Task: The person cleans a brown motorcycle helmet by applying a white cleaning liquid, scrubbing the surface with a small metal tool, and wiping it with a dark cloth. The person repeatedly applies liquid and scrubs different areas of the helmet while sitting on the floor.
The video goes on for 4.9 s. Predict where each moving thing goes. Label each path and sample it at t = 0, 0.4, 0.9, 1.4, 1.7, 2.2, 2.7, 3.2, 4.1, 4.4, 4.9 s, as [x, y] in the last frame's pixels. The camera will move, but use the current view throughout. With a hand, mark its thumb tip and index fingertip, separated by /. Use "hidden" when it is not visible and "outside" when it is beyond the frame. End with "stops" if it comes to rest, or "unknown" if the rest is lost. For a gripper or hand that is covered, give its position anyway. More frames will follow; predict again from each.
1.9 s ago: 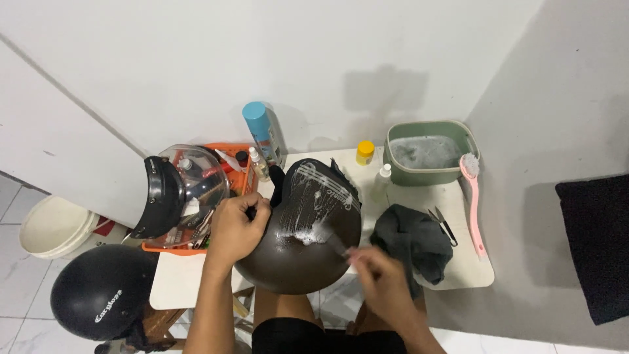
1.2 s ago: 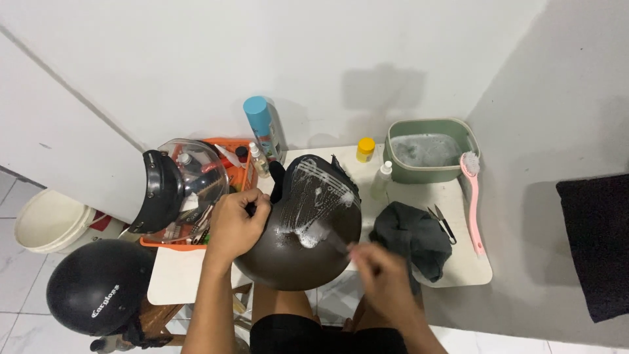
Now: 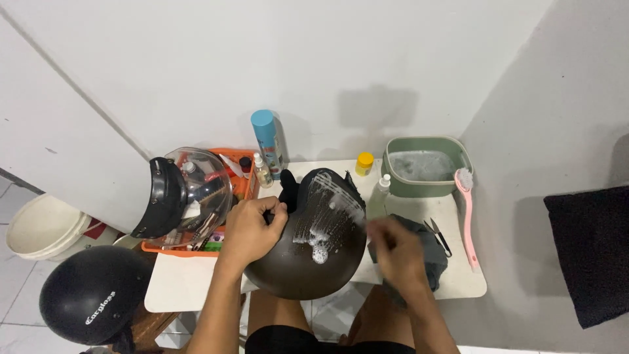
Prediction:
small clear toothbrush: [360, 218] [351, 241] [378, 228] [356, 258] [353, 262] [364, 250] [376, 224] [364, 213] [341, 231] [335, 253] [369, 237]
right hand: [371, 233]/[366, 230] [359, 258]/[357, 253] [379, 252]/[379, 251] [370, 267]/[368, 265] [367, 271]/[365, 267] [371, 267]/[370, 267] [379, 247]/[377, 244] [370, 225]/[369, 225] [352, 242]/[352, 243] [349, 258]/[347, 256] [374, 257]/[372, 257]

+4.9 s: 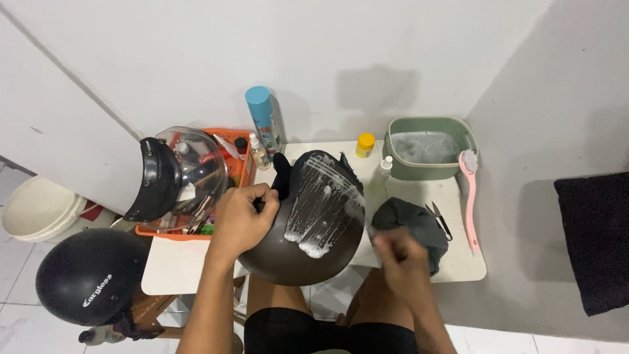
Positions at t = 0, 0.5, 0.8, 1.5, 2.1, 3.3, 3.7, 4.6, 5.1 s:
small clear toothbrush: [369, 226] [375, 227] [364, 238] [361, 251] [423, 150] [372, 225] [370, 229] [368, 213] [365, 205]
left hand: [273, 196]/[274, 204] [268, 196]/[269, 205] [269, 195]/[271, 201] [270, 196]/[271, 203] [273, 190]/[272, 218] [270, 199]/[270, 208] [267, 194]/[268, 205] [274, 193]/[274, 207] [279, 198]/[277, 207]
right hand: [374, 247]/[372, 246] [378, 248]/[377, 246] [369, 256]/[368, 254] [367, 260]/[367, 258] [433, 151]/[432, 154] [379, 239]/[378, 237] [374, 249]/[373, 249] [372, 232]/[370, 233] [369, 225]/[368, 225]

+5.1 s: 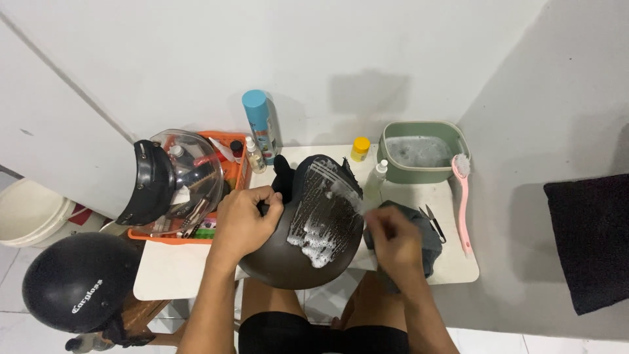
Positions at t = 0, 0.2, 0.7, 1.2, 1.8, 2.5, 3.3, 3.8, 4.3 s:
small clear toothbrush: [361, 206] [338, 241] [345, 229] [358, 200] [352, 225] [355, 256] [367, 239] [363, 242] [351, 266]
left hand: [277, 199]/[274, 208] [278, 201]/[274, 213] [276, 195]/[274, 222] [277, 195]/[275, 221] [277, 200]/[274, 210] [269, 200]/[268, 207] [269, 199]/[269, 206] [268, 197]/[270, 202] [267, 196]/[265, 208]
right hand: [365, 226]/[364, 225] [358, 244]/[351, 237] [355, 236]/[354, 238] [365, 215]/[357, 216] [358, 246]/[357, 244] [366, 265]/[366, 263] [369, 261]/[369, 263] [367, 254]/[367, 256] [357, 275]/[360, 273]

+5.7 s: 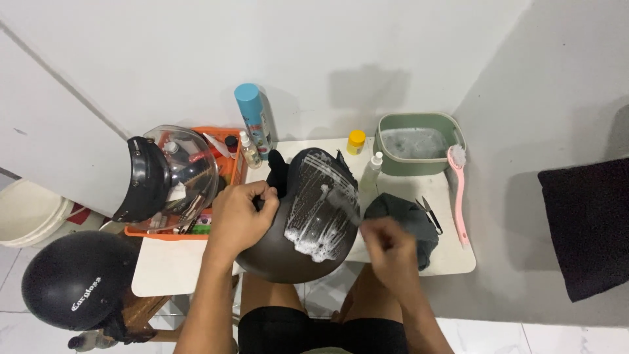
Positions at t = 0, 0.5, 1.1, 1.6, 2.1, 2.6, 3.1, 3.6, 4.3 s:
small clear toothbrush: [354, 216] [359, 207] [360, 205] [354, 211] [345, 250] [356, 239] [365, 217] [364, 224] [358, 235]
left hand: [271, 195]/[270, 203] [275, 196]/[270, 219] [274, 197]/[270, 226] [271, 202]/[269, 224] [261, 189]/[260, 218] [260, 188]/[260, 216] [257, 184]/[256, 214] [255, 187]/[256, 199] [259, 183]/[259, 212]
right hand: [360, 237]/[359, 237] [364, 227]/[367, 237] [363, 226]/[359, 225] [363, 222]/[361, 223] [358, 249]/[358, 249] [364, 245]/[364, 246] [370, 236]/[369, 240] [369, 245]/[369, 243] [360, 248]/[362, 252]

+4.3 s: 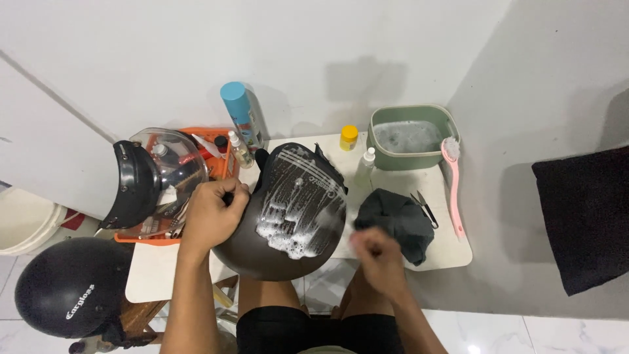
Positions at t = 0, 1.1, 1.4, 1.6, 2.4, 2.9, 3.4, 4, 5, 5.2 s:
small clear toothbrush: [344, 231] [399, 162] [402, 167] stops
dark grey cloth: [396, 223] [396, 223] [396, 223] [396, 223] [357, 229] [269, 195] [212, 181] [254, 204] [368, 225] [305, 201]
left hand: [241, 183]/[242, 212] [246, 185]/[246, 214] [245, 185]/[244, 215] [244, 186]/[243, 216] [249, 185]/[246, 214] [257, 193]/[251, 216] [257, 191]/[253, 215] [258, 198]/[255, 209] [252, 192]/[246, 217] [256, 193]/[250, 218]
right hand: [349, 244]/[351, 249] [400, 174]/[401, 168] [402, 183]/[406, 175] [399, 190]/[408, 179] [381, 216]/[386, 199] [332, 203]/[333, 172] [311, 213]/[297, 183] [300, 282]/[283, 259] [411, 202]/[415, 185] [344, 215]/[334, 184]

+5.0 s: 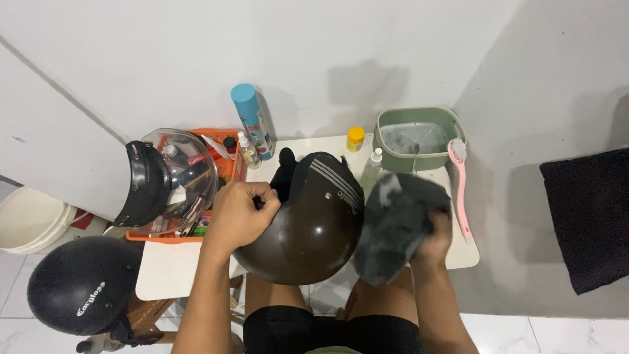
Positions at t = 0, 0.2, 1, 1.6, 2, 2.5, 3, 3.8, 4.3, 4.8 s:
dark grey cloth: [397, 224] [358, 201] [389, 234] [388, 214] [329, 232] [355, 187] [389, 217] [356, 216] [344, 198] [337, 225]
left hand: [272, 191]/[266, 216] [275, 193]/[271, 217] [267, 190]/[262, 215] [268, 190]/[263, 216] [273, 197]/[274, 204] [275, 194]/[272, 221] [271, 190]/[267, 220] [276, 198]/[272, 219] [284, 201]/[275, 226] [280, 203]/[276, 214]
right hand: [427, 203]/[429, 187] [363, 215]/[352, 184] [400, 217]/[414, 198] [390, 207]/[402, 197] [328, 265]/[335, 222] [348, 192]/[360, 160] [384, 213]/[409, 187] [360, 234]/[365, 212] [342, 187]/[347, 172] [295, 268]/[284, 240]

